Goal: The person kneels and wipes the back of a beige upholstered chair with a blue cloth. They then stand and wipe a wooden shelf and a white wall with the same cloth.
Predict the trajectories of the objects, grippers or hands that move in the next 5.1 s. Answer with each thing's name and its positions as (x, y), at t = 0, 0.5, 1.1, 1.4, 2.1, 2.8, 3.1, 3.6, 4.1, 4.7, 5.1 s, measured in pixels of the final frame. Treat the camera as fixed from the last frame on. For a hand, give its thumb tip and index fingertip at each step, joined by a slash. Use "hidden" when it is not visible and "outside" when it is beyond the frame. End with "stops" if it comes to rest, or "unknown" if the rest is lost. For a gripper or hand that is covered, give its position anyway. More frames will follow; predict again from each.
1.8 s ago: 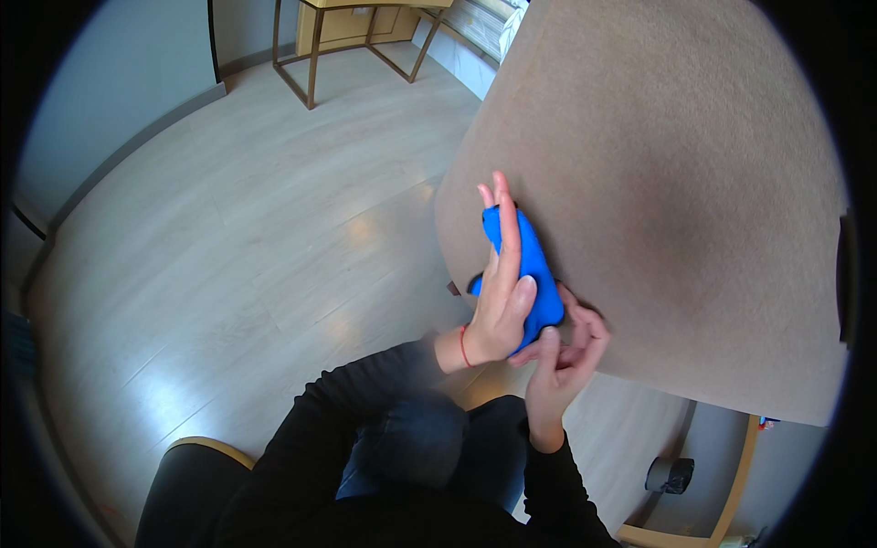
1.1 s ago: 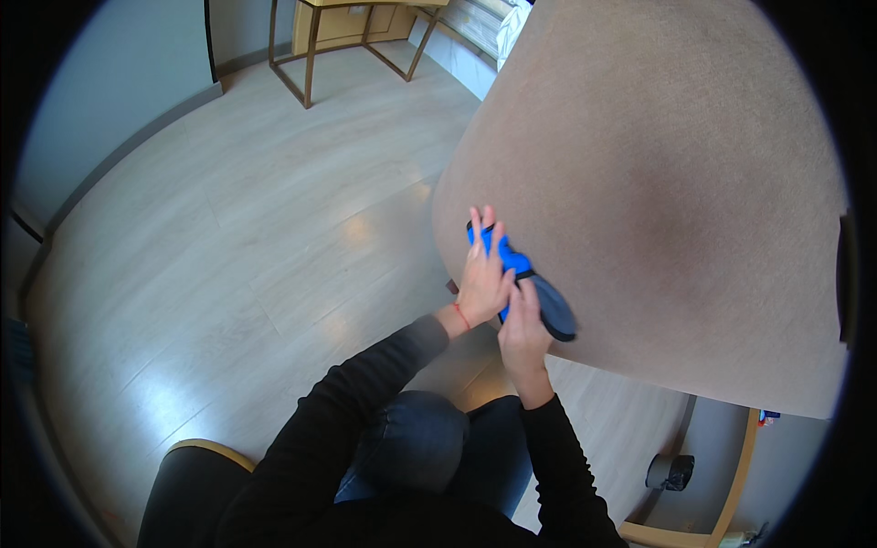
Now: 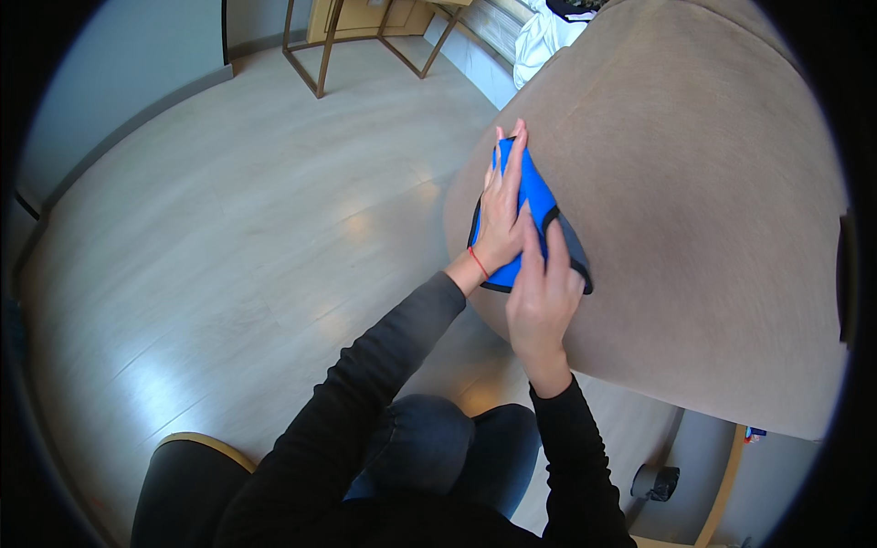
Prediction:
blue cleaning cloth with black trim: (532, 219) (489, 283) (507, 330) (566, 348) (624, 358) (674, 372) (738, 364) (724, 359) (571, 282) (760, 387) (772, 411)
left hand: (523, 195)/(516, 139) (484, 277)/(467, 240) (505, 338)/(520, 318) (561, 341)/(579, 317) (614, 354)/(631, 331) (662, 361)/(703, 326) (720, 360)/(774, 311) (707, 330)/(761, 292) (564, 264)/(542, 204) (744, 388)/(784, 360) (765, 410)/(813, 391)
right hand: (523, 258)/(528, 222) (484, 310)/(481, 288) (518, 354)/(523, 346) (581, 372)/(588, 370) (628, 390)/(645, 385) (673, 379)/(689, 381) (726, 380)/(744, 379) (708, 377)/(731, 377) (551, 314)/(562, 294) (747, 409)/(768, 403) (754, 430)/(780, 431)

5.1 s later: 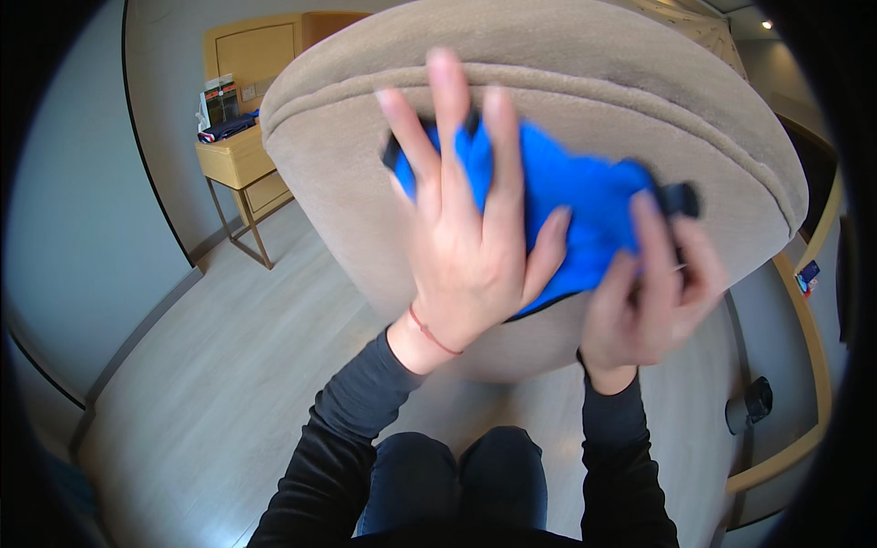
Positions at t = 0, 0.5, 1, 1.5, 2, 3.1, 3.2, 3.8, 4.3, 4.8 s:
blue cleaning cloth with black trim: (548, 205) (527, 340) (539, 344) (503, 376) (478, 368) (425, 317) (420, 311) (455, 341) (495, 356) (563, 294)
left hand: (550, 216)/(510, 119) (519, 347)/(533, 322) (512, 345)/(512, 323) (481, 382)/(500, 366) (465, 369)/(468, 354) (433, 316)/(400, 293) (430, 310)/(399, 290) (462, 350)/(443, 315) (486, 358)/(493, 346) (550, 300)/(562, 267)
right hand: (628, 248)/(625, 203) (544, 348)/(542, 341) (569, 351)/(567, 346) (521, 383)/(517, 373) (491, 375)/(484, 368) (448, 339)/(437, 326) (437, 336)/(430, 323) (470, 356)/(461, 346) (511, 356)/(501, 353) (595, 294)/(595, 290)

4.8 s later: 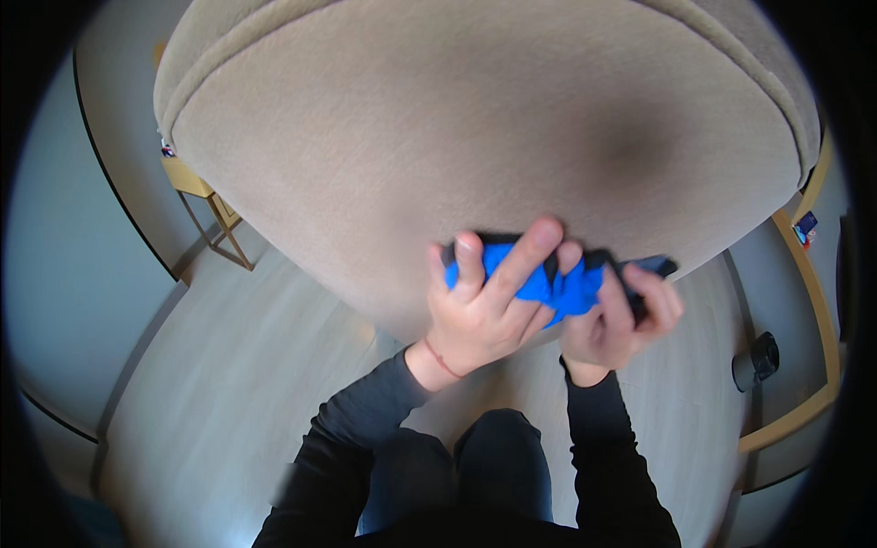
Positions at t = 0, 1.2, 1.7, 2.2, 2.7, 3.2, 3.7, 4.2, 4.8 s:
blue cleaning cloth with black trim: (551, 279) (472, 177) (728, 135) (620, 292) (599, 292) (518, 352) (535, 334) (620, 269) (535, 331)
left hand: (537, 286)/(547, 252) (443, 177)/(278, 50) unknown
right hand: (586, 275)/(586, 274) (553, 199)/(549, 145) (773, 172)/(789, 138) (626, 284)/(638, 276) (633, 290)/(641, 286) (543, 350)/(540, 344) (549, 333)/(549, 332) (669, 268)/(693, 280) (550, 328)/(547, 326)

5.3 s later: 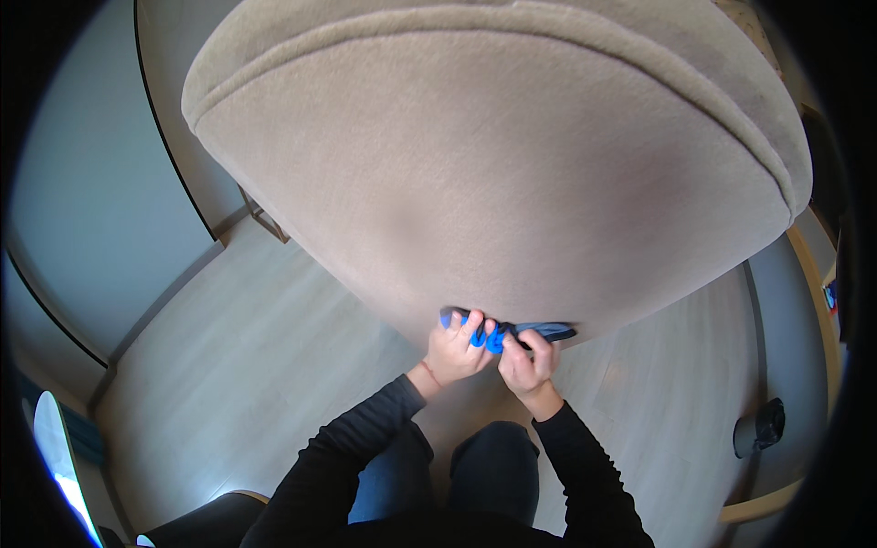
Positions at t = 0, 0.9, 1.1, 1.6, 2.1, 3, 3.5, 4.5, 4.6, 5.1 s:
blue cleaning cloth with black trim: (500, 334) (455, 345) (444, 321) (445, 330) (498, 174) (537, 321) (594, 305) (608, 323) (626, 301) (697, 263)
left hand: (491, 341)/(490, 317) (447, 352)/(443, 337) (450, 321)/(431, 300) (449, 332)/(433, 312) (505, 200)/(474, 114) (530, 325)/(539, 299) (577, 300)/(585, 280) (590, 329)/(607, 308) (601, 309)/(618, 284) (682, 274)/(689, 251)
right hand: (510, 336)/(503, 334) (470, 361)/(460, 347) (457, 336)/(445, 323) (457, 339)/(446, 327) (557, 212)/(582, 211) (537, 315)/(547, 324) (625, 308)/(634, 319) (611, 316)/(622, 314) (639, 297)/(651, 293) (701, 246)/(719, 244)

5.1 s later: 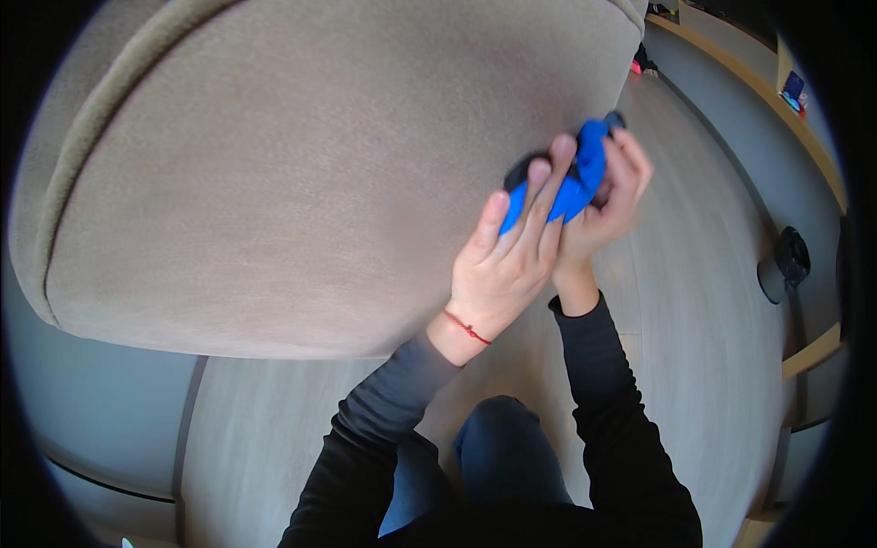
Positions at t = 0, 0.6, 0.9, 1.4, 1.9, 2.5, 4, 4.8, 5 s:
blue cleaning cloth with black trim: (565, 184) (486, 320) (475, 306) (412, 335) (343, 373) (343, 363) (359, 360) (319, 354) (329, 362)
left hand: (546, 212)/(544, 175) (484, 338)/(483, 321) (465, 314)/(456, 301) (426, 332)/(370, 337) unknown
right hand: (560, 156)/(587, 138) (498, 312)/(501, 299) (491, 292)/(489, 288) (445, 328)/(434, 325) (359, 377)/(343, 371) (360, 372)/(343, 364) (372, 372)/(360, 364) (342, 357)/(326, 351) (351, 370)/(332, 365)

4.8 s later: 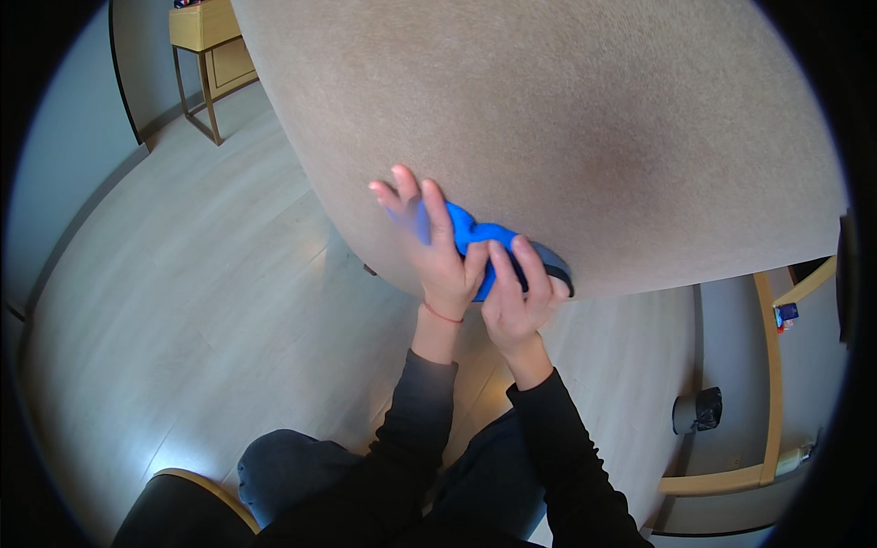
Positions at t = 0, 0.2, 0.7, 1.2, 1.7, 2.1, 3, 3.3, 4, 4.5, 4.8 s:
blue cleaning cloth with black trim: (477, 244) (426, 257) (441, 233) (454, 229) (434, 229) (389, 232) (501, 263) (503, 284) (479, 311) (509, 302) (512, 304)
left hand: (479, 227)/(418, 179) (426, 238)/(368, 215) (419, 218)/(360, 180) (434, 215)/(374, 172) (416, 214)/(360, 190) (370, 218)/(336, 202) (500, 255)/(461, 217) (507, 275)/(465, 240) (504, 309)/(476, 276) (506, 302)/(491, 274) (508, 303)/(479, 272)
right hand: (491, 266)/(493, 247) (436, 284)/(427, 264) (448, 256)/(443, 239) (463, 252)/(463, 235) (448, 255)/(445, 233) (409, 274)/(398, 251) (530, 278)/(524, 271) (543, 300)/(552, 304) (512, 332)/(513, 328) (529, 308)/(534, 303) (545, 312)/(546, 306)

